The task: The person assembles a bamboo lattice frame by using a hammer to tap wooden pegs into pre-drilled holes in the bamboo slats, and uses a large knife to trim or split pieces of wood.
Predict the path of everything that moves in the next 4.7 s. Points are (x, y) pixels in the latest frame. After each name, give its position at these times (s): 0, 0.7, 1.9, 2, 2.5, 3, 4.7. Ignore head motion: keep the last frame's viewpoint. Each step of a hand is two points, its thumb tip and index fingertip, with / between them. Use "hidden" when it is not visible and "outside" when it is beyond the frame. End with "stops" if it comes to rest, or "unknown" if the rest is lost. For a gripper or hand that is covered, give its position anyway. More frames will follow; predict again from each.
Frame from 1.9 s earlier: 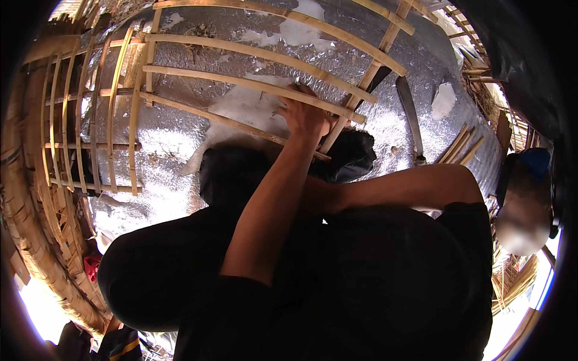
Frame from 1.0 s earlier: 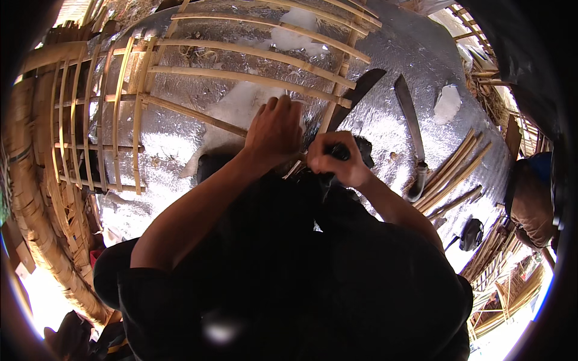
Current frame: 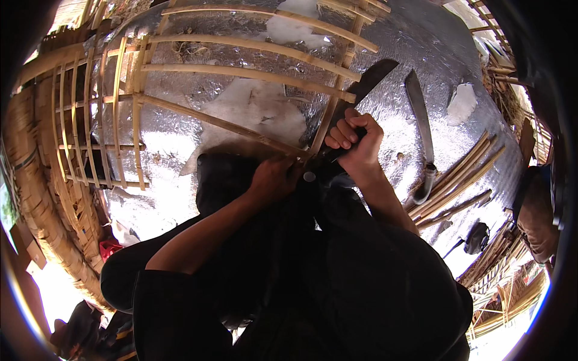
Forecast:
bamboo lattice frame: (253, 45) (250, 42) (255, 42) (252, 41) (252, 46) (253, 46) outside
black claw hammer: (332, 155) (340, 141) (332, 150) (328, 144) (340, 127) (307, 117) (409, 158)
machete with shiny metal handle: (353, 95) (353, 95) (353, 95) (353, 95) (353, 95) (353, 95) (366, 17)
left hand: (300, 167)/(299, 159) (306, 165)/(298, 155) (306, 164)/(303, 156) (307, 158)/(303, 153) (315, 140)/(316, 128) (319, 144)/(315, 131) (251, 142)/(251, 25)
right hand: (353, 119)/(359, 127) (362, 104)/(362, 106) (326, 160)/(343, 140) (325, 154)/(344, 135) (330, 132)/(348, 125) (298, 121)/(324, 115) (344, 25)/(286, 25)

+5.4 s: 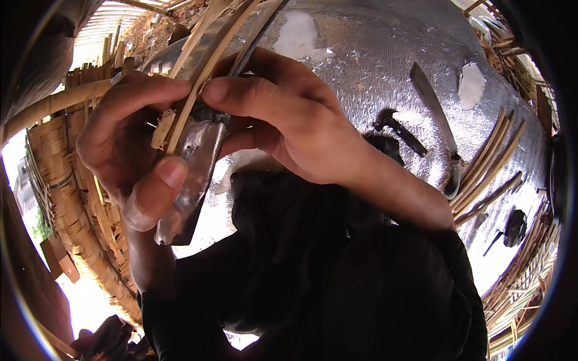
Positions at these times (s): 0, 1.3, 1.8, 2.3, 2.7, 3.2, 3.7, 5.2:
bamboo lattice frame: (210, 32) (240, 30) (247, 28) (250, 22) (269, 56) (270, 59) (277, 41) (268, 37)
machete with shiny metal handle: (242, 60) (322, 63) (336, 70) (368, 92) (368, 86) (369, 84) (371, 83) (363, 86)
left hand: (177, 174)/(174, 81) (185, 168)/(186, 84) (218, 182)/(219, 94) (229, 189)/(231, 96) (334, 180)/(336, 148) (335, 175)/(327, 150) (323, 146)/(305, 134) (332, 167)/(316, 162)
right hand: (214, 74)/(195, 84) (308, 90)/(277, 58) (332, 96)/(301, 70) (349, 116)/(339, 106) (354, 121)/(363, 119) (359, 113)/(337, 108) (354, 133)/(344, 119) (364, 57)/(352, 56)

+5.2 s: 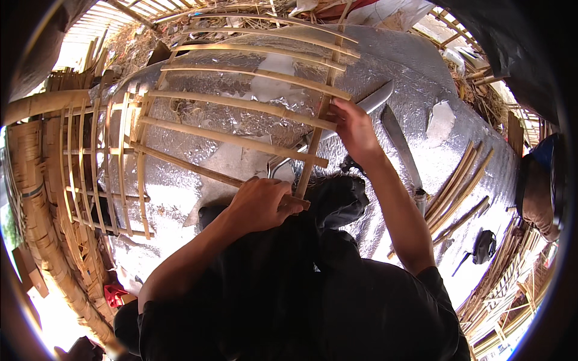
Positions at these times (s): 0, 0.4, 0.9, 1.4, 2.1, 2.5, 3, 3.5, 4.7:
bamboo lattice frame: (248, 74) (252, 41) (248, 60) (255, 56) (251, 58) (265, 38) (316, 46) (324, 55) (319, 54)
black claw hammer: (351, 164) (351, 164) (351, 164) (351, 164) (351, 164) (351, 164) (351, 164) (353, 177) (267, 159)
left hand: (300, 208)/(285, 202) (303, 187)/(293, 179) (299, 154)/(290, 133) (290, 149)/(270, 134) (223, 106)/(229, 119) (210, 102)/(230, 113) (255, 68)/(254, 79) (254, 63)/(261, 75) (253, 60)/(259, 70)
right hand: (338, 101)/(327, 98) (337, 65)/(330, 61) (337, 90)/(345, 81) (356, 167)/(366, 153) (320, 71)/(336, 76) (347, 70)/(352, 73) (373, 98)/(376, 106) (363, 192)/(373, 180) (319, 168)/(326, 157)

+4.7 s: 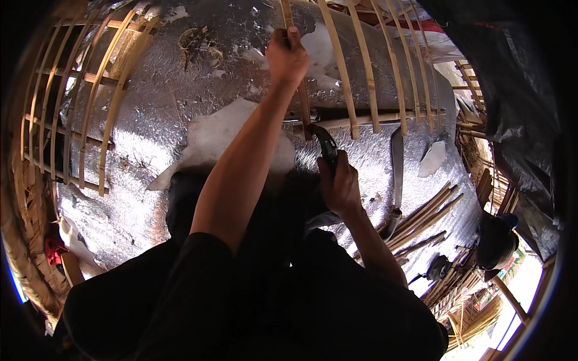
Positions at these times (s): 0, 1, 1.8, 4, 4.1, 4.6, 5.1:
bamboo lattice frame: (364, 54) (356, 44) (358, 47) (356, 62) (363, 61) (358, 62) (356, 59)
black claw hammer: (328, 151) (332, 122) (323, 107) (363, 193) (367, 200) stops
left hand: (295, 27)/(292, 40) (298, 17)/(288, 26) (296, 32)/(281, 32) (307, 134)/(299, 137) (315, 136)/(305, 135) (315, 133)/(304, 136) (313, 140)/(303, 138)
right hand: (324, 163)/(334, 155) (326, 137)/(339, 130) (308, 118)/(322, 107) (348, 190)/(359, 179) (357, 180)/(372, 167) (371, 124)/(358, 132) (376, 107)/(370, 100)

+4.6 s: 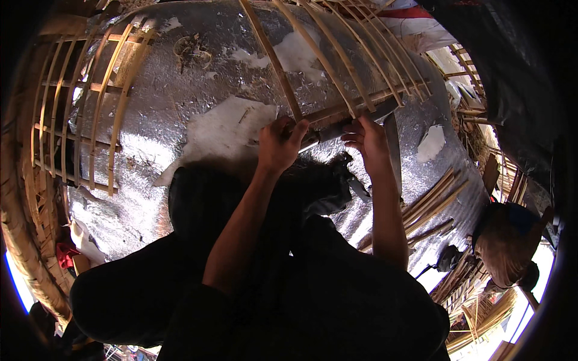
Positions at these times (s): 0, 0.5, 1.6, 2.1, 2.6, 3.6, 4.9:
bamboo lattice frame: (343, 52) (342, 50) (346, 68) (350, 72) (346, 62) (349, 73) (389, 63)
black claw hammer: (354, 180) (354, 180) (354, 180) (362, 174) (340, 162) (374, 178) (373, 190)
left hand: (306, 123)/(297, 127) (306, 129)/(297, 129) (313, 159)/(301, 151) (312, 163)/(301, 151) (312, 161)/(302, 148) (309, 161)/(295, 141) (243, 50)/(240, 68)
right hand: (363, 111)/(353, 121) (367, 95)/(361, 88) (372, 130)/(374, 133) (354, 188)/(357, 176) (332, 171)/(342, 159) (364, 184)/(376, 176) (450, 101)/(443, 107)

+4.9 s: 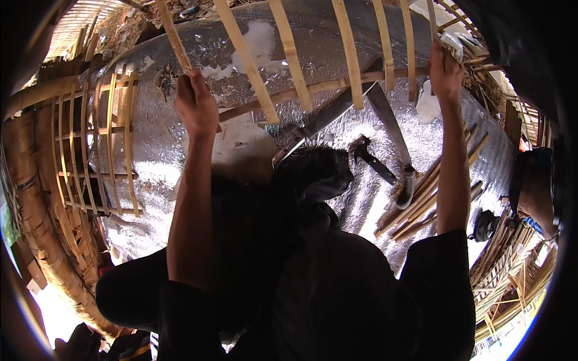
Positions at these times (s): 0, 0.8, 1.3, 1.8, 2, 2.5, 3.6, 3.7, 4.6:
bamboo lattice frame: (339, 27) (310, 49) (309, 58) (311, 57) (310, 57) (311, 57) (324, 55) (328, 56) (283, 42)
left hand: (195, 71)/(203, 85) (245, 122)/(199, 108) (251, 141)/(250, 141) (234, 143)/(241, 138) (233, 141)/(241, 138) (234, 140)/(241, 138) (229, 136)/(237, 132) (230, 135)/(237, 131) (155, 130)/(163, 121)
right hand: (432, 46)/(429, 55) (392, 105)/(392, 114) (392, 106)/(391, 114) (393, 107)/(392, 114) (392, 107)/(392, 115) (392, 107)/(392, 115) (412, 111)/(404, 120) (413, 112)/(405, 122) (325, 146)/(321, 127)

